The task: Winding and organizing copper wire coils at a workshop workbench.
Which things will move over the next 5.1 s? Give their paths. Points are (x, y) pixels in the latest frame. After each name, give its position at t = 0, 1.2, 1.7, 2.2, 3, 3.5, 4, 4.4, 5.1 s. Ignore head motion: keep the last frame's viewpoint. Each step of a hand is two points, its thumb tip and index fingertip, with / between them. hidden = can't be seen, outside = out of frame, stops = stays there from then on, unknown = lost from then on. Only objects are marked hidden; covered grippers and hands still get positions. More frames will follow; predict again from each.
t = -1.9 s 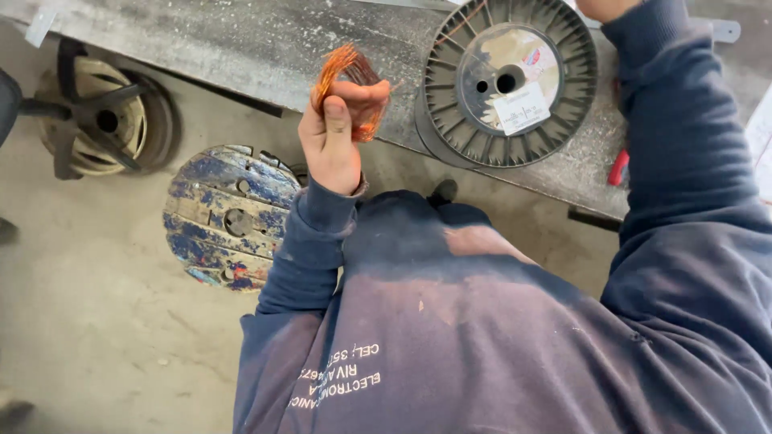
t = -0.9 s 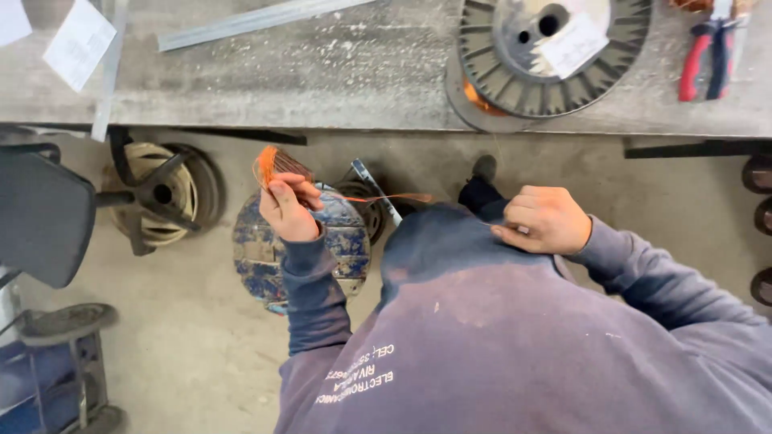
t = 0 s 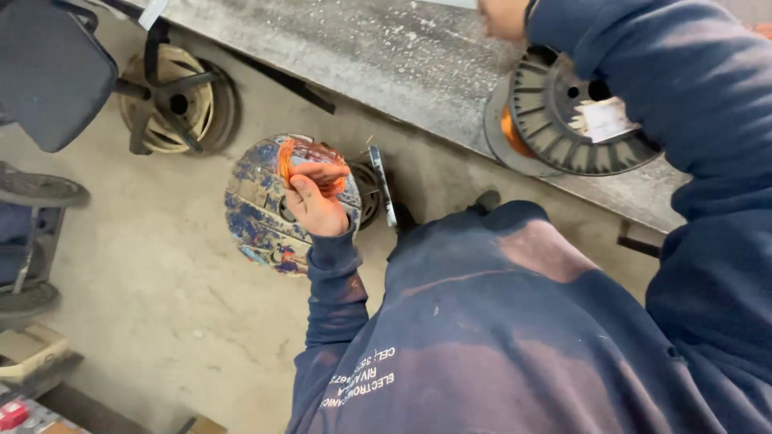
small hand-wound copper wire coil: (311, 166) (393, 151) (300, 186) (294, 154) (300, 150) (273, 150) outside (358, 11) (340, 87)
left hand: (294, 180)/(318, 168) (366, 164)/(395, 156) (286, 185)/(305, 177) (270, 158)/(296, 161) (282, 160)/(308, 144) (254, 143)/(277, 139) outside (343, 26)/(372, 26) (315, 101)/(347, 91)

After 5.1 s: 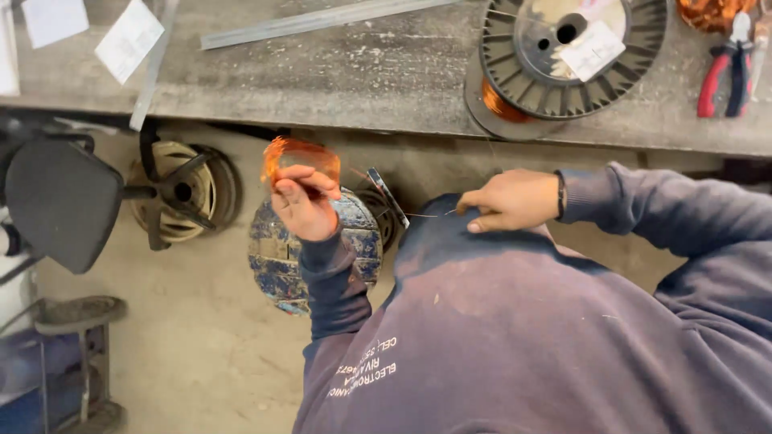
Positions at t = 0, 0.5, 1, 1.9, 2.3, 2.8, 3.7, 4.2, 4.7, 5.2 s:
small hand-wound copper wire coil: (302, 166) (308, 144) (274, 184) (313, 80) outside (382, 63) (337, 13) (386, 126) (371, 138) (367, 103)
left hand: (282, 181)/(308, 168) (282, 157)/(310, 147) (268, 185)/(285, 171) (289, 81)/(311, 82) (418, 1)/(434, 1) (366, 63)/(380, 54) (310, 33)/(343, 37) (376, 137)/(395, 123) (359, 141)/(378, 133) (348, 104)/(371, 108)
right hand: (475, 232)/(462, 207) (649, 152)/(642, 164) outside (558, 166)/(565, 168) outside outside (677, 15)/(648, 9) outside (498, 178)/(506, 157) (671, 120)/(647, 128)

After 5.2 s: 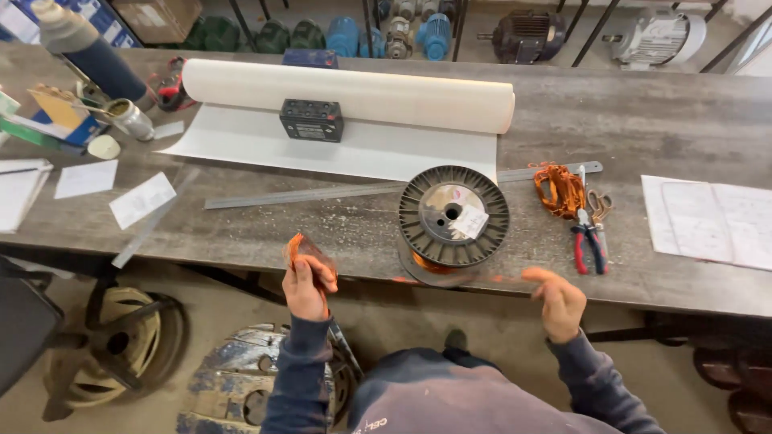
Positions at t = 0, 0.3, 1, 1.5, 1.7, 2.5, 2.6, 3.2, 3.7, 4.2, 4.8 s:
small hand-wound copper wire coil: (312, 262) (336, 258) (306, 295) (354, 244) (385, 244) (379, 332) (364, 341) (379, 275) (370, 319) (330, 358) (386, 302)
left hand: (296, 262)/(316, 266) (318, 269)/(338, 266) (291, 300)/(312, 291) (337, 244)/(354, 247) (368, 250)/(385, 250) (366, 334)/(385, 324) (350, 344)/(368, 337) (369, 286)/(388, 292) (366, 327)/(383, 323) (315, 359)/(335, 343) (372, 306)/(390, 305)
right hand: (545, 278)/(532, 285) (507, 143)/(493, 160) (428, 299)/(436, 276) (572, 281)/(564, 279) (546, 194)/(541, 190) (452, 342)/(455, 319) (474, 360)/(475, 339) (578, 256)/(558, 261) (465, 177)/(459, 183) (457, 356)/(456, 346) (607, 315)/(586, 309)

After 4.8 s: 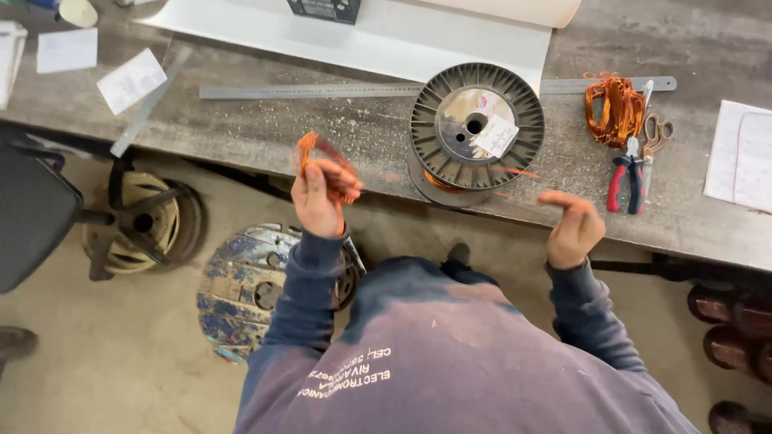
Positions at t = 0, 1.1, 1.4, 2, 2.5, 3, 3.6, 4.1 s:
small hand-wound copper wire coil: (326, 168) (288, 229) (355, 160) (409, 131) (353, 164) (361, 150) (303, 177) (235, 273)
left hand: (307, 169)/(332, 172) (273, 242)/(297, 229) (350, 176)/(371, 180) (399, 144)/(416, 144) (346, 166)/(366, 157) (359, 154)/(377, 156) (279, 186)/(303, 179) (206, 295)/(230, 278)
right hand: (572, 203)/(553, 196) (434, 168)/(439, 163) (521, 223)/(523, 209) (549, 63)/(539, 74) (419, 120)/(430, 114) (413, 152)/(422, 148) (408, 177)/(427, 173) (398, 167)/(397, 172)

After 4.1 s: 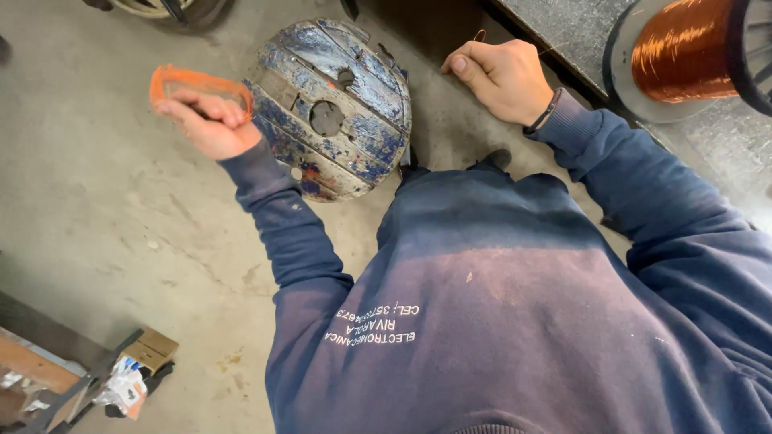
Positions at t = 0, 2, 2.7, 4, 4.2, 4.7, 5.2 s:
small hand-wound copper wire coil: (200, 95) (404, 11) (452, 2) outside outside outside (662, 110)
left hand: (156, 110)/(192, 99) (383, 16)/(407, 12) outside/(441, 19) (363, 3)/(396, 20) outside outside (635, 132)/(628, 148)
right hand: (455, 60)/(450, 64) outside (647, 216)/(663, 224) (564, 166)/(585, 158) (660, 193)/(675, 198) outside outside

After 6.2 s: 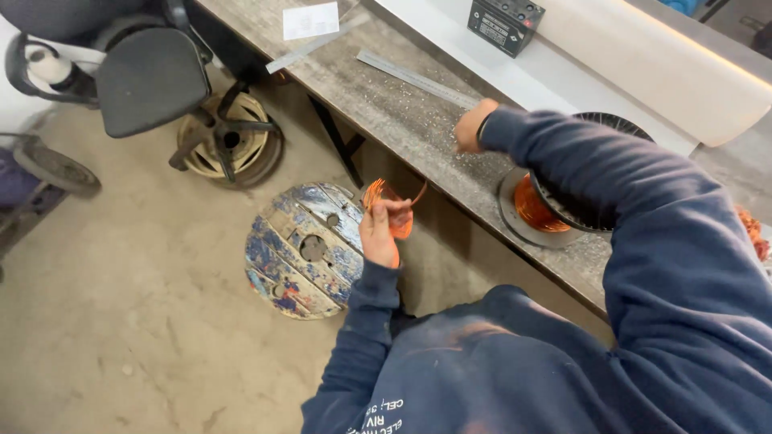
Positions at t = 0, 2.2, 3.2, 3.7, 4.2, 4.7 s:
small hand-wound copper wire coil: (388, 209) (384, 210) (396, 200) (364, 214) (429, 214) (450, 231)
left hand: (379, 205)/(397, 207) (373, 204)/(390, 206) (384, 195)/(403, 200) (348, 212)/(366, 215) (447, 233)/(443, 203) (464, 262)/(464, 229)
right hand: (458, 153)/(477, 148) (422, 187)/(430, 185) (441, 221)/(442, 211) (443, 230)/(443, 216) (452, 242)/(456, 202) (449, 255)/(460, 205)

